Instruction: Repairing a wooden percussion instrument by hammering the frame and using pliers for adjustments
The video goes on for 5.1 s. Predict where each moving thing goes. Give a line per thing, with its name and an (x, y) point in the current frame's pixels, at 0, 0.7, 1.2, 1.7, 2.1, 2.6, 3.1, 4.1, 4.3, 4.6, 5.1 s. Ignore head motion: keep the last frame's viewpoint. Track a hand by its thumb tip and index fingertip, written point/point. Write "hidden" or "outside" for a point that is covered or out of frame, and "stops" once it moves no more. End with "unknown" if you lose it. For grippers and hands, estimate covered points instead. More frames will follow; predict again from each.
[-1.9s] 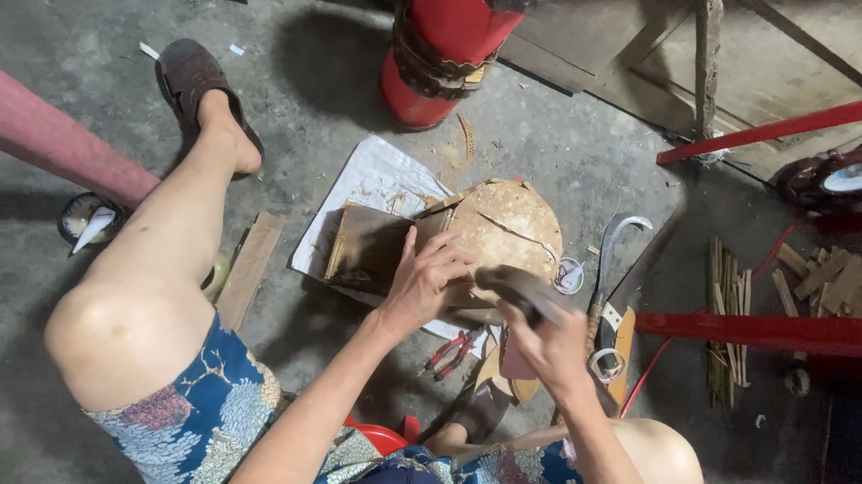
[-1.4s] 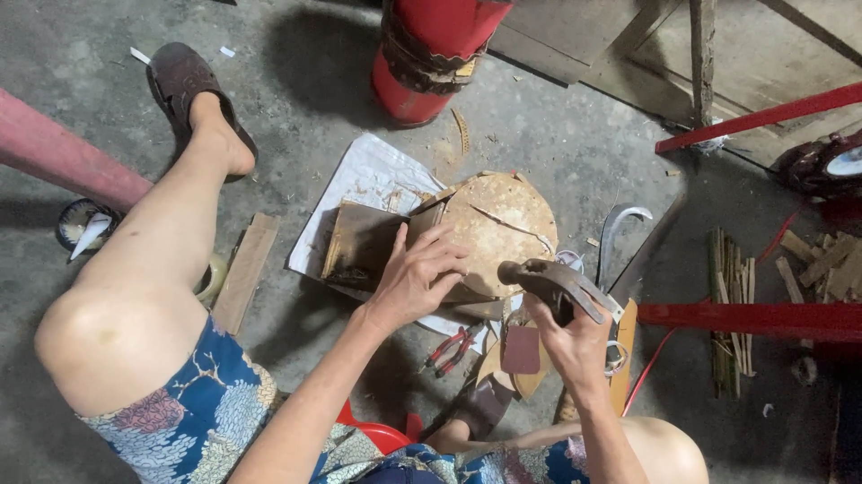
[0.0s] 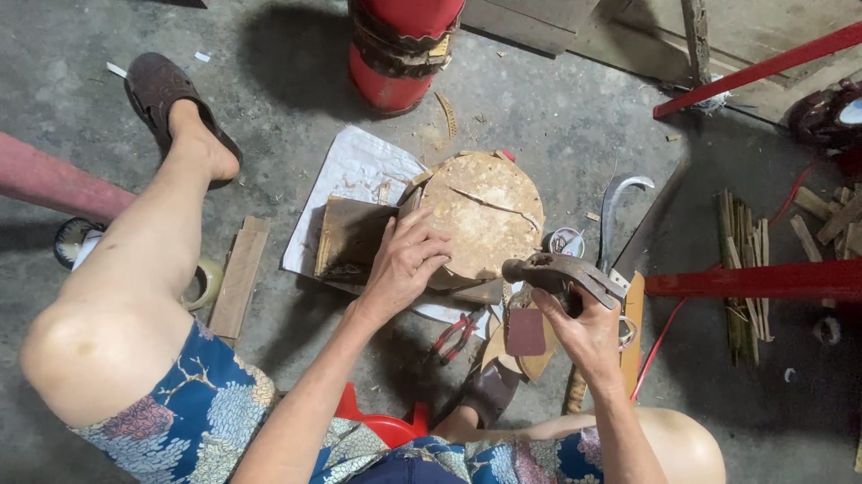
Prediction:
claw hammer: (566, 280) (497, 274) (506, 271) (501, 265) (524, 263) (539, 265) (539, 269) (519, 270) (489, 267) (513, 261) (494, 262)
right hand: (531, 295)/(540, 274) (471, 283)/(478, 269) (469, 273)/(472, 258) (470, 276)/(477, 256) (488, 276)/(499, 253) (508, 276)/(517, 256) (508, 282)/(518, 260) (483, 279)/(491, 261) (463, 276)/(469, 265) (470, 269)/(470, 246) (462, 275)/(468, 248)

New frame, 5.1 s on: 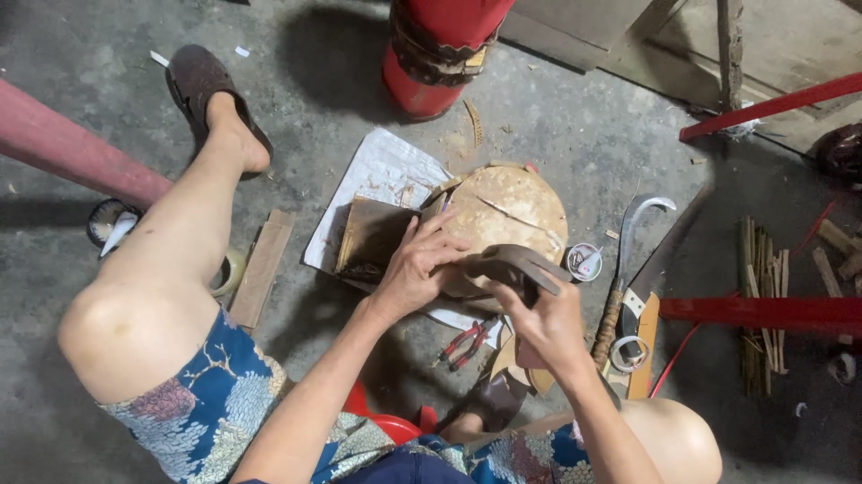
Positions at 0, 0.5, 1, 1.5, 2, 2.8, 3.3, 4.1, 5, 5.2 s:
claw hammer: (519, 270) (554, 274) (535, 274) (528, 271) (648, 286) (571, 280) (534, 317) (534, 346) hidden hidden
left hand: (471, 266)/(473, 264) (470, 267)/(471, 267) (466, 266)/(476, 262) (469, 266)/(472, 267) (450, 274)/(472, 260) (460, 273)/(474, 257) (461, 274)/(477, 256) (447, 209)/(436, 170) (445, 192)/(443, 171) (444, 186)/(443, 165)
right hand: (486, 280)/(494, 255) (522, 280)/(531, 252) (500, 283)/(508, 258) (490, 278)/(499, 252) (626, 283)/(630, 282) (552, 287)/(567, 279) (524, 321)/(547, 309) (571, 214)/(574, 191) (545, 215)/(552, 189) (546, 213)/(553, 187)

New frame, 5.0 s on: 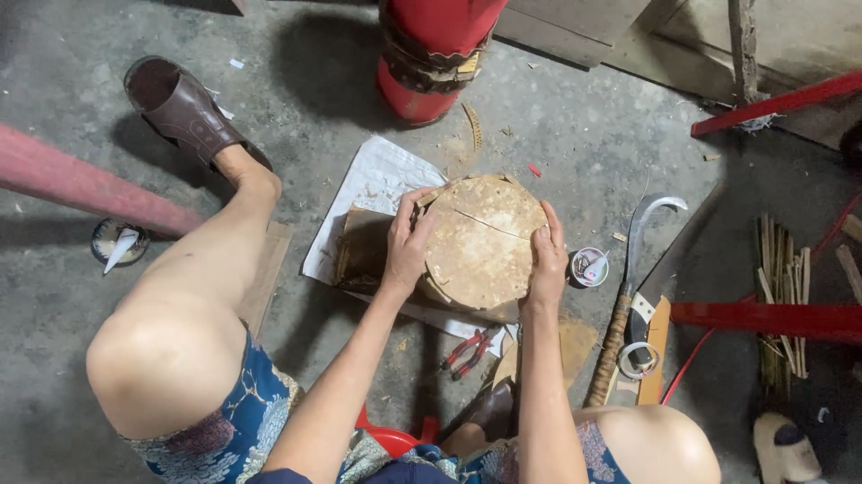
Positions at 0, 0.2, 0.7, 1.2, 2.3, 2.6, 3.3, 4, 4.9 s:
left hand: (435, 212)/(434, 190) (433, 207)/(432, 184) (449, 297)/(454, 284) (455, 282)/(449, 282) (452, 279)/(451, 283) (453, 292)/(449, 285) (445, 297)/(450, 265) (444, 295)/(449, 264) (452, 291)/(452, 287)
right hand: (541, 232)/(549, 203) (541, 230)/(550, 202) (541, 231)/(547, 204) (542, 232)/(549, 205) (541, 228)/(549, 201) (542, 226)/(551, 196) (448, 279)/(451, 265) (448, 279)/(452, 281) (606, 279)/(596, 270)

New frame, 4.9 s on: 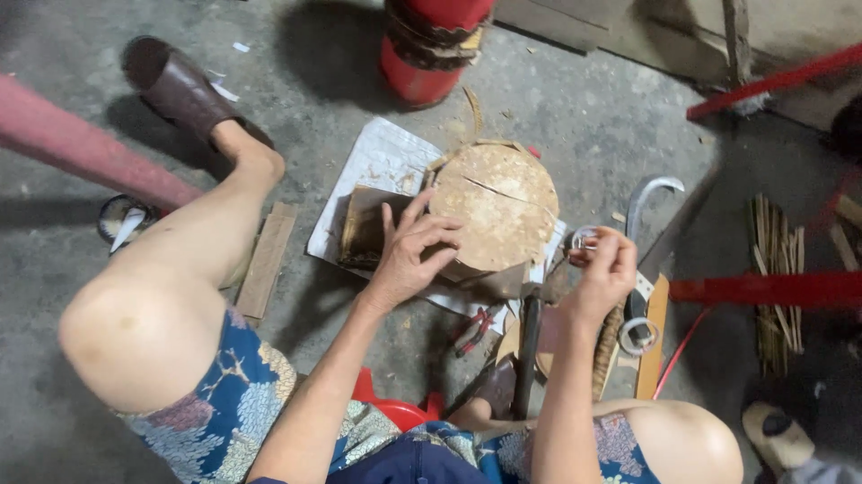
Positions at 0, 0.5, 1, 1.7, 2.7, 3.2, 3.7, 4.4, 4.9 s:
claw hammer: (529, 329) (532, 310) (559, 302) (521, 259) (515, 258) (558, 257) (506, 253) (549, 250) (507, 253)
right hand: (609, 240)/(599, 233) (523, 311)/(545, 304) (560, 294)/(569, 296) (491, 270)/(499, 243) (496, 270)/(500, 248) (529, 276)/(541, 256) (481, 265)/(488, 247) (518, 260)/(523, 246) (486, 268)/(495, 247)

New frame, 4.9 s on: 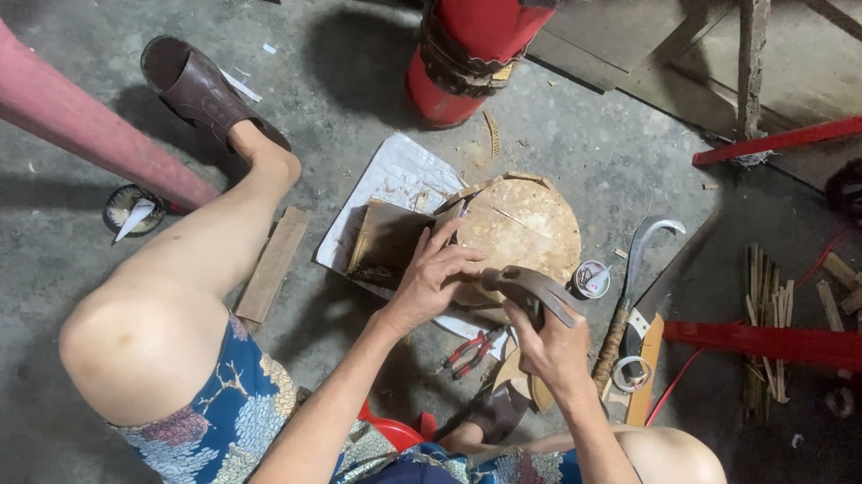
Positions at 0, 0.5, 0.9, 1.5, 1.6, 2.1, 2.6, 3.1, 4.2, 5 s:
claw hammer: (532, 292) (525, 293) (522, 295) (538, 307) (525, 297) (650, 307) (642, 313) (574, 305) (540, 301) (570, 295)
right hand: (505, 302)/(516, 282) (510, 300)/(518, 289) (508, 300)/(516, 291) (504, 305)/(518, 296) (500, 304)/(517, 302) (615, 310)/(618, 303) (608, 316)/(613, 304) (542, 309)/(552, 295) (520, 312)/(526, 293) (541, 298)/(550, 278)

